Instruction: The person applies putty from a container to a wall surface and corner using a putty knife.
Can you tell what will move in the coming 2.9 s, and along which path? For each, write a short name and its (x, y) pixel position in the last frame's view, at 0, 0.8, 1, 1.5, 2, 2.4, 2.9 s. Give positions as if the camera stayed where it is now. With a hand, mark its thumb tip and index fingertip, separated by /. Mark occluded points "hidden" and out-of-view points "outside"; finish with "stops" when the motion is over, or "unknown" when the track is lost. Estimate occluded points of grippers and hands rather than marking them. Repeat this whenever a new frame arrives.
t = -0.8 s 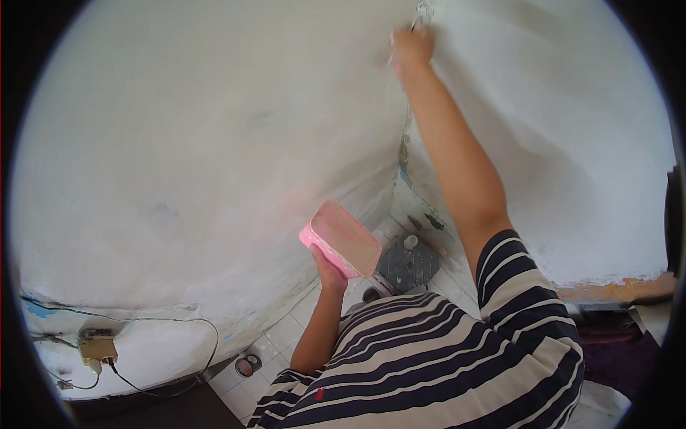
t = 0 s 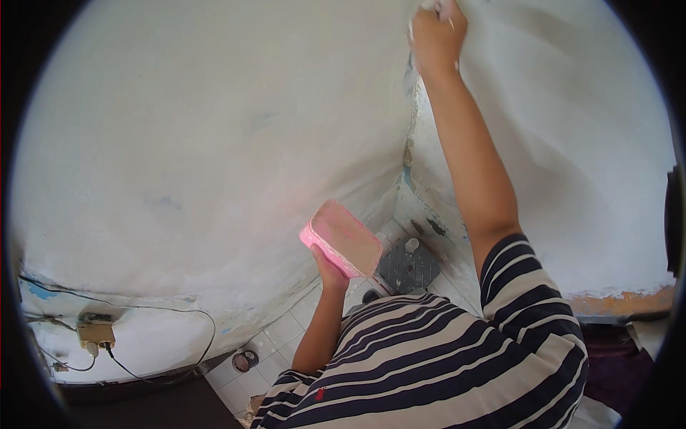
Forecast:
putty knife: (433, 8) (394, 43) (403, 90) (386, 56) (397, 84) (405, 115) (433, 97)
right hand: (418, 18)/(419, 16) (383, 61)/(393, 42) (397, 105)/(415, 81) (390, 73)/(405, 52) (402, 84)/(405, 71) (408, 109)/(414, 99) (442, 99)/(449, 89)

